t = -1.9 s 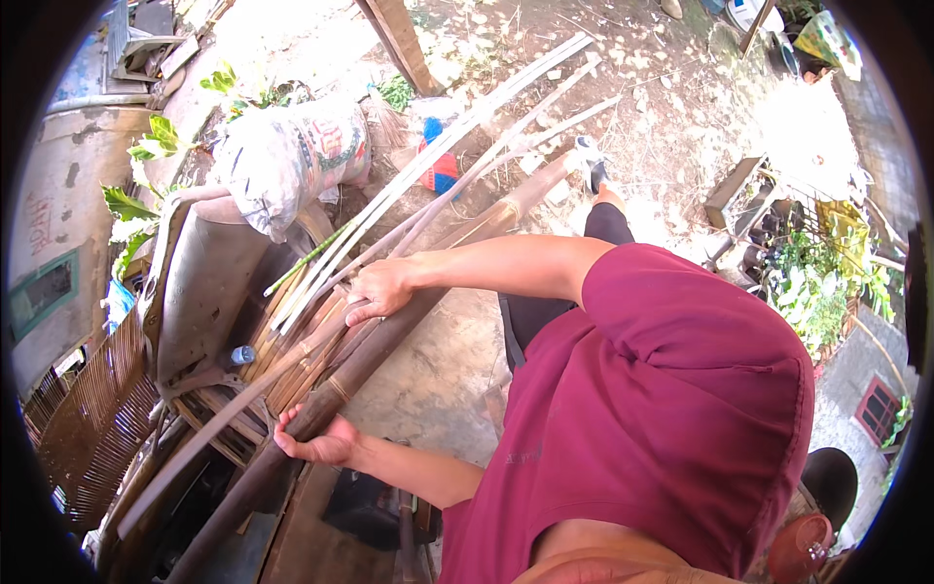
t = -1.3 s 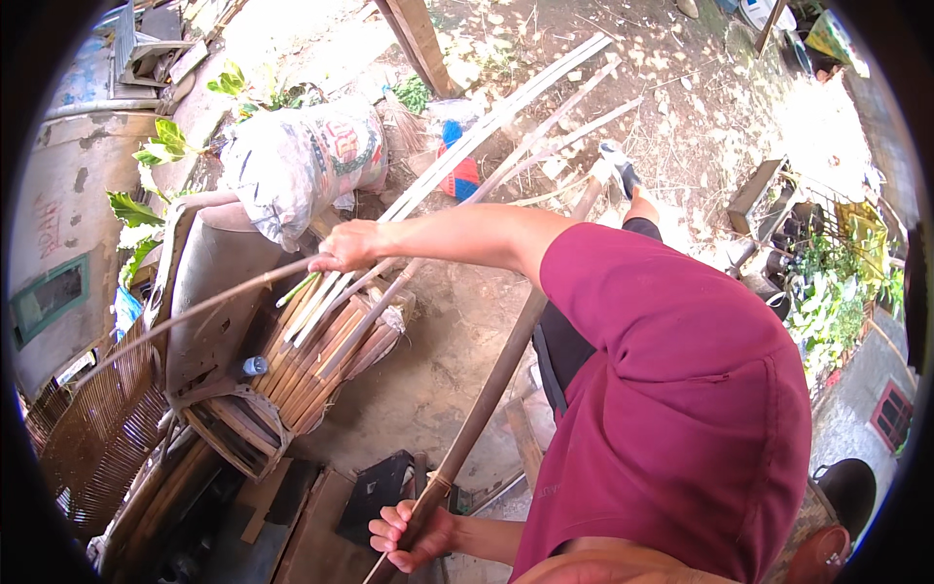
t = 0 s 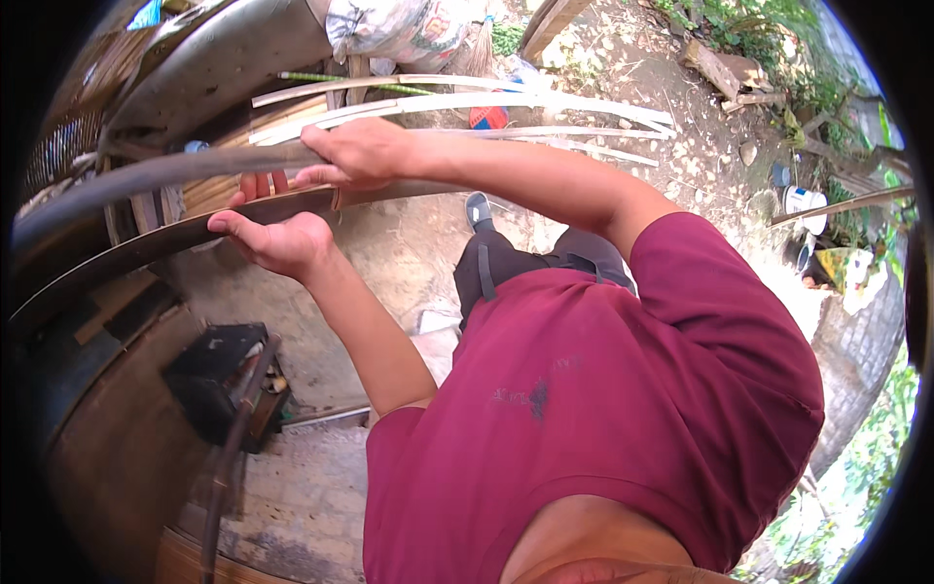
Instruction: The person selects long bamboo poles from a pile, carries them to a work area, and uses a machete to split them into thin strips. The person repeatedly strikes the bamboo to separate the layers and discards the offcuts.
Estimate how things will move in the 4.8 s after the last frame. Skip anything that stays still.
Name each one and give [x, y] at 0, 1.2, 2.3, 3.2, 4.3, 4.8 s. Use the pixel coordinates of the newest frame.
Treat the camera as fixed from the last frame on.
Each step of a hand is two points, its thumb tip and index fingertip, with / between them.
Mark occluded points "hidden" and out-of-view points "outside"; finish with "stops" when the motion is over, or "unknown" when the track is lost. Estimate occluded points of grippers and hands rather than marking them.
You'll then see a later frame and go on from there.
dark bamboo slat: [277, 209] [340, 252] [401, 150] [477, 106] [426, 126] [487, 131]
dark bamboo slat: [292, 153] [650, 42] [486, 208] [451, 152] [466, 139] [538, 162]
left hand: [205, 234]/[238, 195] [172, 307]/[192, 281] [355, 149]/[359, 150] [431, 180]/[425, 182] [384, 92]/[356, 103] [336, 154]/[314, 165]
right hand: [300, 191]/[317, 152] outside [503, 234]/[512, 200] [439, 172]/[439, 147] [529, 145]/[533, 156] [598, 164]/[580, 153]

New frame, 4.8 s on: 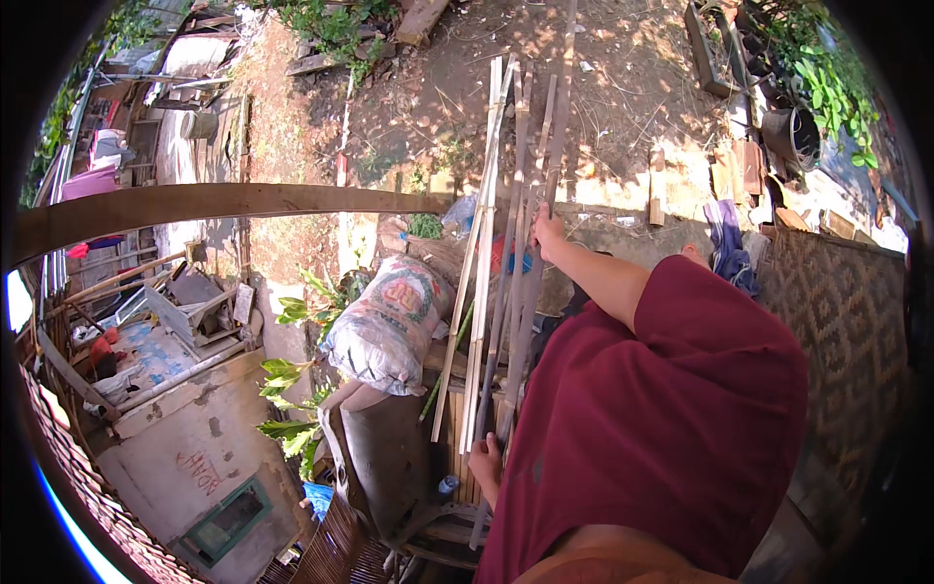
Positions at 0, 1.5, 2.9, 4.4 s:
dark bamboo slat: [537, 263] [546, 261] [571, 303] [580, 276]
left hand: [484, 430]/[487, 441] [518, 404]/[503, 430] [542, 345]/[530, 344] [516, 312]/[506, 302]
right hand: [544, 199]/[533, 217] [544, 251]/[554, 263] [566, 266]/[568, 267] [576, 296]/[579, 302]

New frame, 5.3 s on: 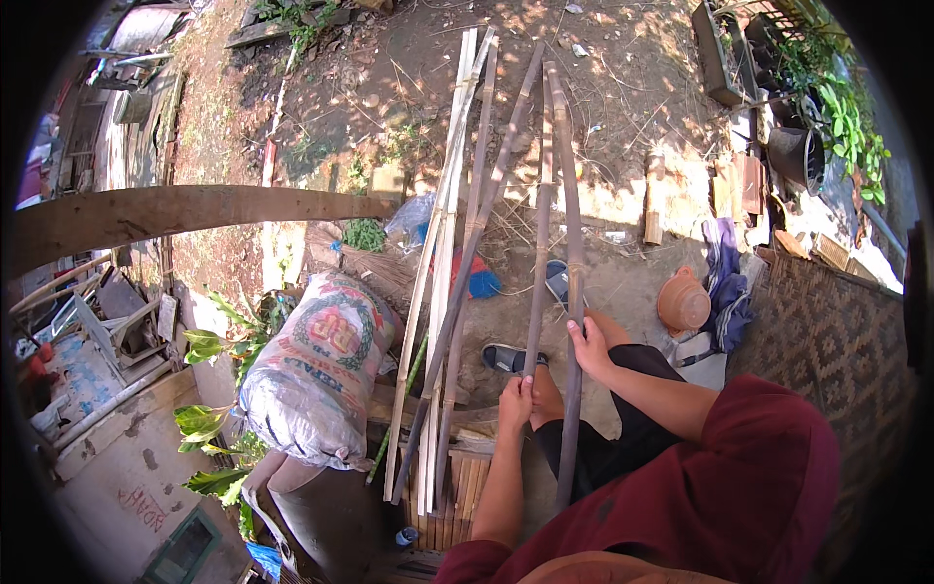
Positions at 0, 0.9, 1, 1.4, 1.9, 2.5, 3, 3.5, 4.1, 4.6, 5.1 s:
dark bamboo slat: [470, 255] [470, 255] [470, 255] [470, 255] [470, 255] [470, 255] [470, 255] [463, 309] [524, 292] [571, 307] [582, 297]
dark bamboo slat: [575, 270] [584, 268] [583, 267] [570, 268] [570, 267] [557, 259] [548, 303] [523, 281] [557, 284] [573, 307] [586, 296]
brown bamboo slat: [540, 270] [534, 265] [534, 264] [555, 269] [557, 268] [545, 261] [501, 341] hidden hidden [538, 303] [512, 286]
left hand: [527, 375]/[530, 387] [518, 376]/[523, 391] [520, 375]/[525, 393] [569, 383]/[546, 387] [577, 383]/[545, 382] [564, 381]/[535, 389] [497, 360]/[493, 370] [453, 369]/[431, 362] [504, 402]/[506, 409] [530, 371]/[518, 369] [493, 379]/[498, 386]
right hand: [571, 324]/[577, 332] [578, 294]/[578, 305] [579, 294]/[578, 305] [550, 300]/[560, 302] [551, 297]/[553, 301] [554, 289]/[545, 302] [545, 289]/[549, 298] [522, 286]/[518, 299] [538, 291]/[546, 299] [558, 300]/[565, 301] [573, 298]/[578, 302]

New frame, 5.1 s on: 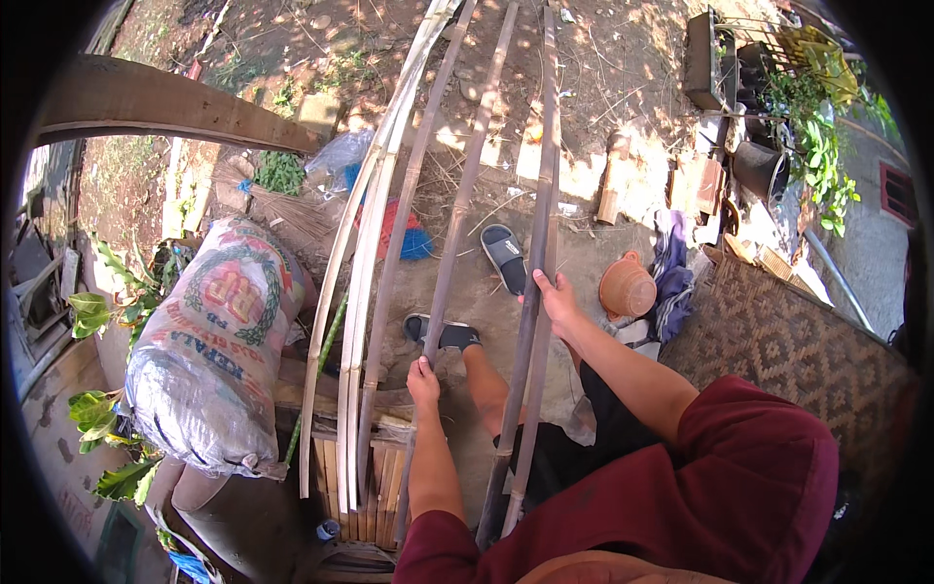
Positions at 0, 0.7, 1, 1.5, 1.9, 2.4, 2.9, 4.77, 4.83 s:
dark bamboo slat: [534, 270] [746, 293] [701, 358] [665, 368] [684, 341] [622, 317] [581, 293] [574, 545] [570, 544]
dark bamboo slat: [550, 270] [578, 242] [556, 285] [605, 302] [670, 329] [633, 328] [586, 307] [562, 556] [557, 556]
brown bamboo slat: [452, 248] [476, 204] [476, 204] [476, 204] [476, 204] hidden hidden hidden hidden
machete with black handle: [637, 344] [637, 344] [637, 344] [637, 344] [637, 344] [637, 344] [638, 347] [476, 575] [473, 571]
left hand: [423, 357]/[428, 365] [550, 377]/[509, 392] [539, 438]/[481, 439] [513, 473]/[472, 453] [568, 472]/[535, 451] [554, 472]/[540, 458] [542, 455]/[527, 455] [505, 527]/[500, 517] [503, 525]/[497, 516]
right hand: [536, 271]/[538, 276] [564, 252]/[545, 267] [535, 288]/[537, 279] [598, 394]/[577, 383] [620, 432]/[612, 433] [597, 386]/[591, 388] [610, 340]/[608, 348] [464, 563]/[460, 561] [465, 559]/[460, 558]

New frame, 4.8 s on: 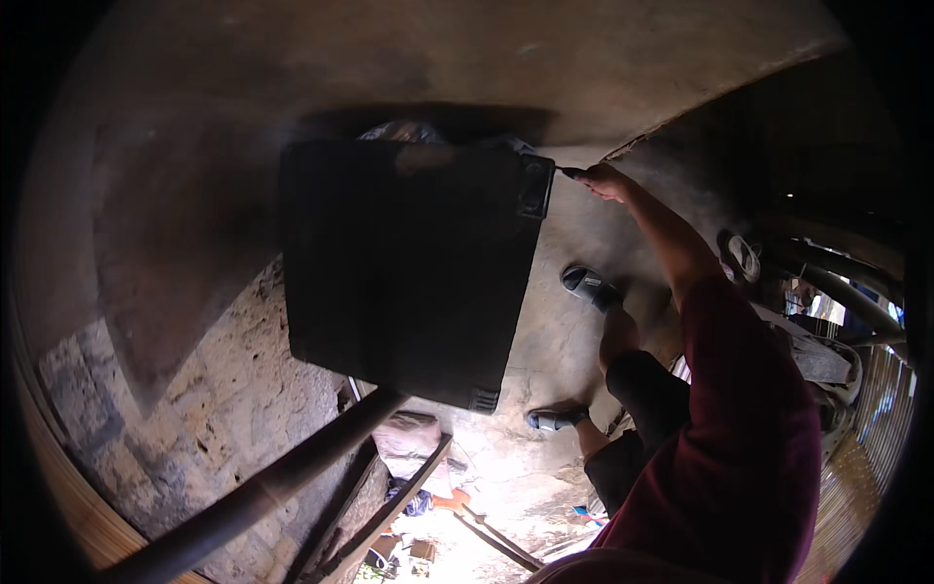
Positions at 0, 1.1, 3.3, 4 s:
dark bamboo slat: [493, 543] [511, 537] [573, 504] [554, 557]
dark bamboo slat: [504, 540] [526, 529] [565, 498] [546, 576]
left hand: [536, 408]/[541, 404] [526, 431]/[522, 430] [669, 540]/[670, 550] [626, 567]/[637, 566]
right hand: [575, 178]/[587, 186] [548, 173]/[552, 171] [468, 288]/[464, 278] [466, 467]/[456, 455]

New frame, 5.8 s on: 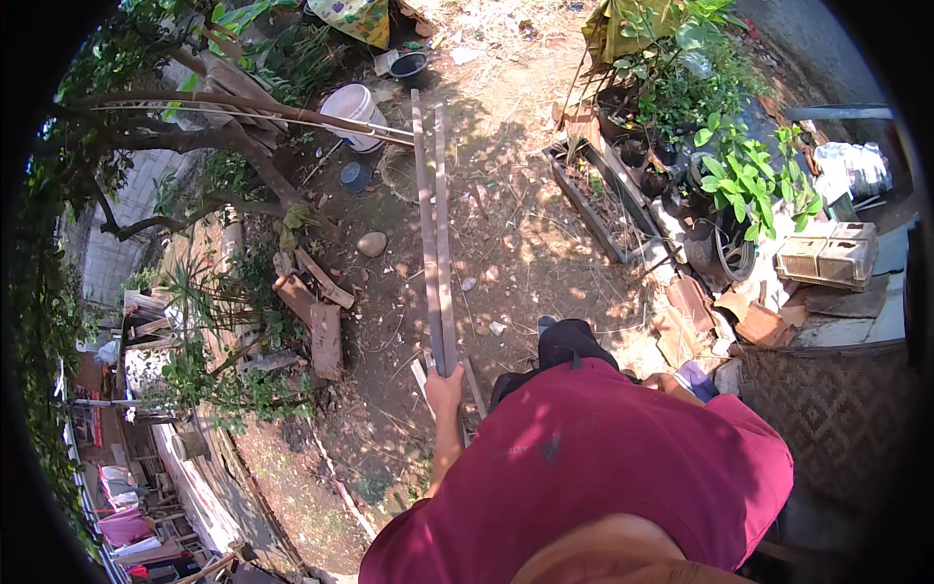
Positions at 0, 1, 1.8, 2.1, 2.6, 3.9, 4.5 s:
dark bamboo slat: [429, 248] [429, 20] outside stops
dark bamboo slat: [444, 251] outside outside outside outside outside outside
left hand: [460, 371]/[437, 374] [406, 65]/[408, 77] outside outside outside outside outside
right hand: [641, 389]/[649, 392] outside outside outside outside outside outside

